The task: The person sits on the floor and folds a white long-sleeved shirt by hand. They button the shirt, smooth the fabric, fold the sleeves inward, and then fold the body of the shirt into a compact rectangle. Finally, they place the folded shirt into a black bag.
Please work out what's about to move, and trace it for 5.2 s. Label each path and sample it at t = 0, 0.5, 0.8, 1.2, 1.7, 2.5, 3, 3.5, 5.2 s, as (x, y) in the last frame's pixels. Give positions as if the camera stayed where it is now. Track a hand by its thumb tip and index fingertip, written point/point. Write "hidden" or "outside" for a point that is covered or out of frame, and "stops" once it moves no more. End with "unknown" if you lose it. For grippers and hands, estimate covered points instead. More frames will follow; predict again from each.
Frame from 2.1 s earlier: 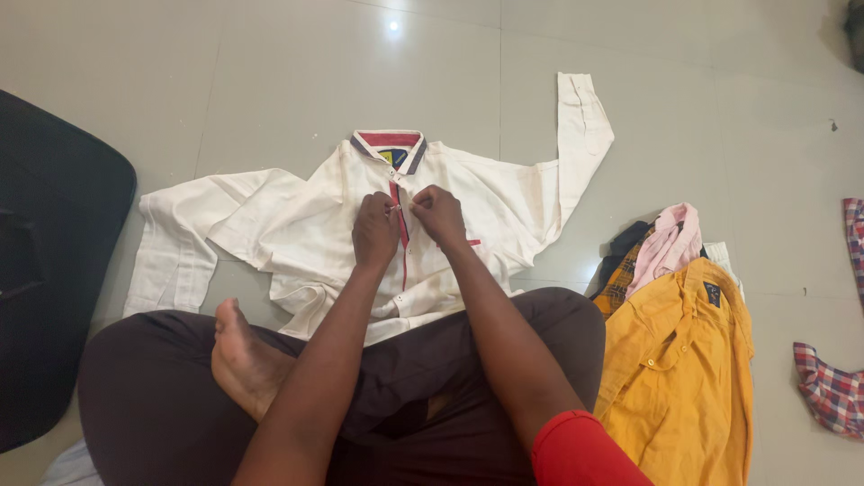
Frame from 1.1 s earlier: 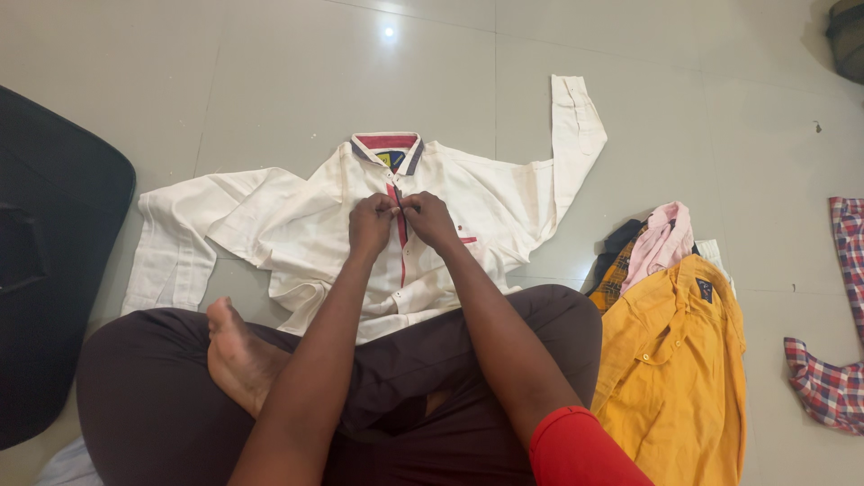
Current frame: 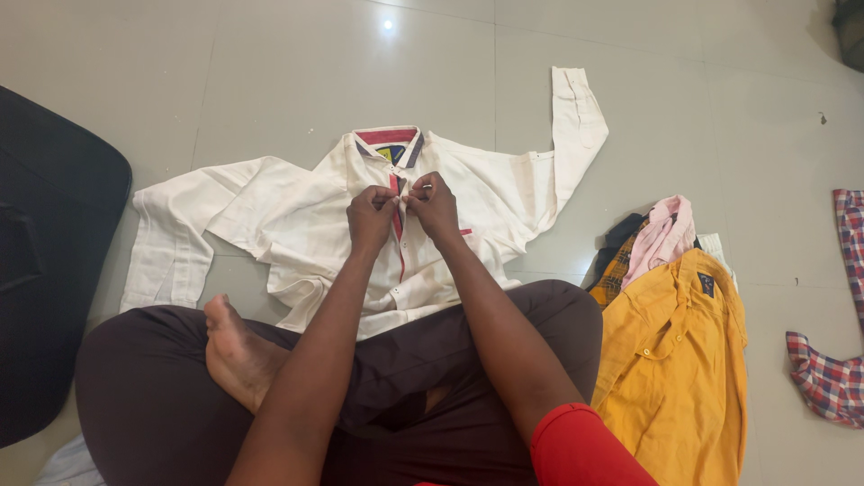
white long-sleeved shirt: (401, 254) (402, 253) (402, 252) (403, 254) (402, 255) (402, 254) (374, 213) (344, 177) (257, 264)
left hand: (395, 198)/(392, 194) (397, 199)/(394, 196) (398, 200)/(394, 197) (398, 197)/(394, 199) (395, 197)/(392, 198) (391, 215)/(396, 202) (364, 156)/(338, 122) (313, 84)/(276, 46) (120, 167)/(73, 158)
right hand: (405, 197)/(416, 188) (406, 198)/(414, 191) (408, 200)/(410, 189) (402, 202)/(411, 194) (402, 203)/(403, 199) (405, 211)/(409, 200) (398, 213)/(402, 207) (394, 271)/(380, 245) (340, 408)/(340, 396)

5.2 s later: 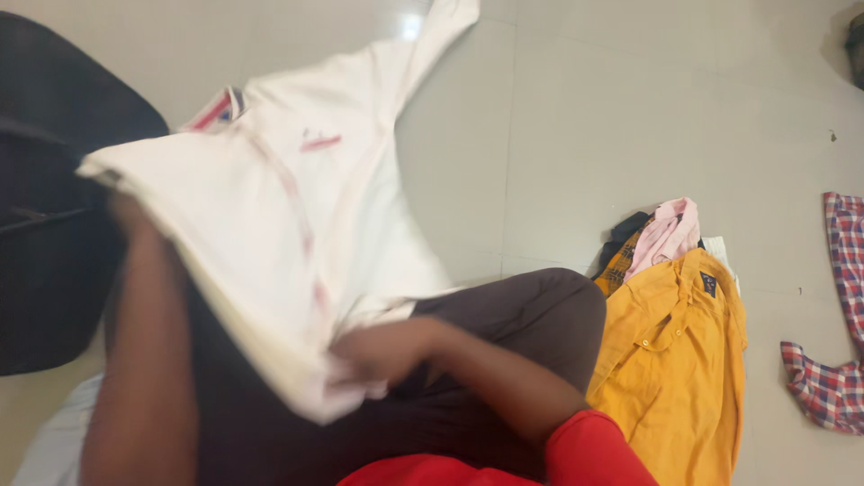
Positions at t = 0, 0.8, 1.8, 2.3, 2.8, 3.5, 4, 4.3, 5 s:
white long-sleeved shirt: (290, 216) (379, 173) (398, 179) (409, 171) (411, 168) (405, 169) stops
left hand: (172, 109)/(129, 97) (325, 219)/(297, 165) (334, 204)/(318, 190) (351, 90)/(358, 76) unknown
right hand: (358, 361)/(357, 352) (482, 180)/(500, 149) (460, 185)/(476, 167) (449, 185)/(457, 168) (450, 184)/(459, 169) (554, 200)/(571, 196) (551, 211)/(554, 209) (561, 208)/(565, 203) (563, 186)/(568, 167)

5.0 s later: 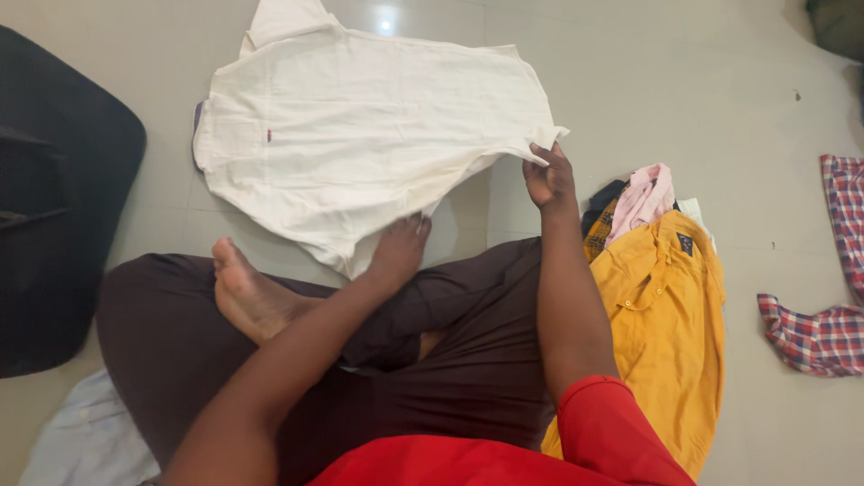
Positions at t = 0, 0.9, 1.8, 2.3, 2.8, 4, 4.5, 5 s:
white long-sleeved shirt: (378, 135) (384, 141) (365, 99) (385, 115) (380, 126) (364, 115) stops
left hand: (416, 247)/(424, 229) (236, 169)/(211, 151) (264, 99)/(238, 56) (254, 160)/(244, 172) (265, 187)/(253, 179) (226, 151)/(216, 143) (235, 163)/(227, 145) (239, 170)/(222, 142)
right hand: (535, 146)/(538, 127) (489, 167)/(505, 145) (467, 86)/(483, 61) (383, 221)/(379, 198) (524, 202)/(516, 200) (506, 135)/(514, 122) (378, 274)/(361, 266) (551, 129)/(549, 131)

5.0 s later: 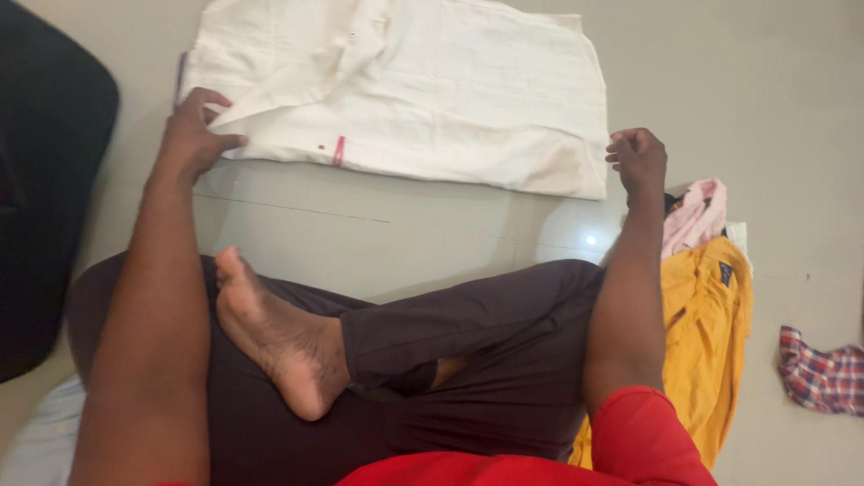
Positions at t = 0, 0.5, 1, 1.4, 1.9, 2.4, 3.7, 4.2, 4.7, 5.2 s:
left hand: (244, 146)/(223, 109) (212, 117)/(208, 118) (230, 147)/(217, 144) (232, 156)/(217, 148) (242, 171)/(217, 145) (248, 180)/(227, 155) (213, 201)/(200, 172) (221, 197)/(202, 161) (217, 188)/(196, 162) (213, 154)/(190, 141)
right hand: (614, 135)/(609, 135) (567, 140)/(577, 132) (584, 154)/(594, 146) (585, 156)/(590, 153) (411, 173)/(412, 132) (570, 170)/(585, 136) (603, 188)/(606, 189) (615, 168)/(619, 169) (578, 152)/(598, 120) (576, 139)/(587, 131)

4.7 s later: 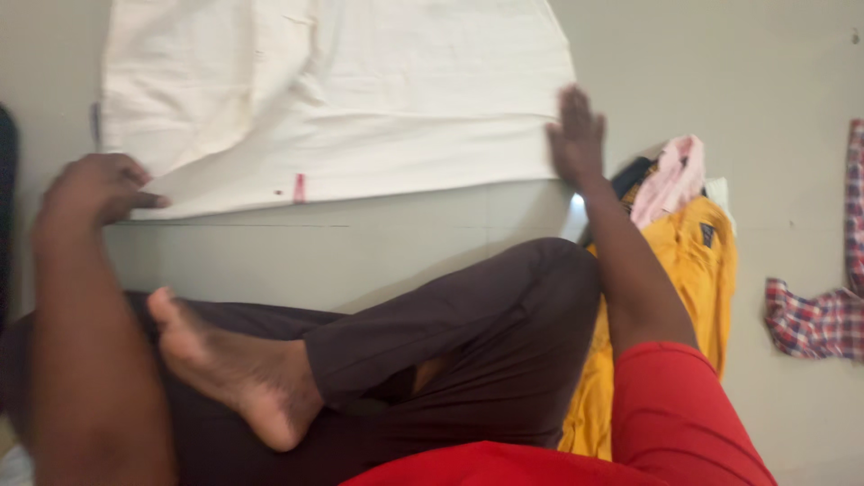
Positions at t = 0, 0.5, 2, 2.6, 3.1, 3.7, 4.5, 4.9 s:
white long-sleeved shirt: (344, 97) (359, 96) (343, 100) (353, 91) (354, 104) (348, 127) (352, 115) (351, 111)
left hand: (168, 208)/(142, 184) (153, 175)/(126, 164) (171, 222)/(118, 200) outside outside (250, 197)/(224, 154) (221, 181)/(213, 170) (214, 200)/(203, 197)
right hand: (543, 125)/(560, 89) (540, 112)/(551, 101) (422, 160)/(436, 162) (417, 141)/(434, 145) (473, 58)/(451, 70) (497, 91)/(500, 79) (529, 126)/(539, 125) (534, 152)/(540, 145)

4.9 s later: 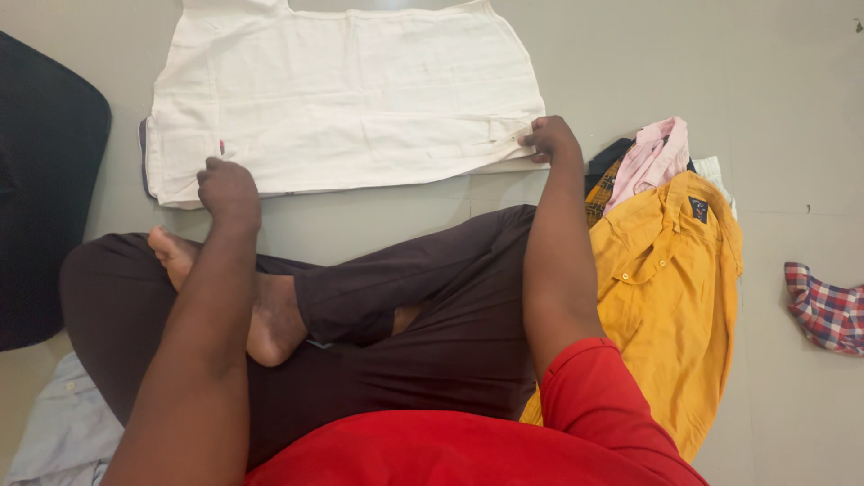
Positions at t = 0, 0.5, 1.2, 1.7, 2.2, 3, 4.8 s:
white long-sleeved shirt: (351, 105) (357, 101) (346, 106) (337, 94) (337, 92) (341, 84) (339, 98)
left hand: (236, 180)/(227, 178) (290, 138)/(284, 114) (306, 99)/(302, 94) (336, 128)/(305, 102) (249, 123)/(193, 114) (254, 110)/(204, 97) (169, 1)/(156, 8)
right hand: (520, 140)/(526, 135) (522, 131)/(538, 121) (525, 124)/(537, 108) (460, 132)/(480, 123) (470, 119)/(485, 110) (464, 123)/(472, 85) (522, 16)/(530, 15)

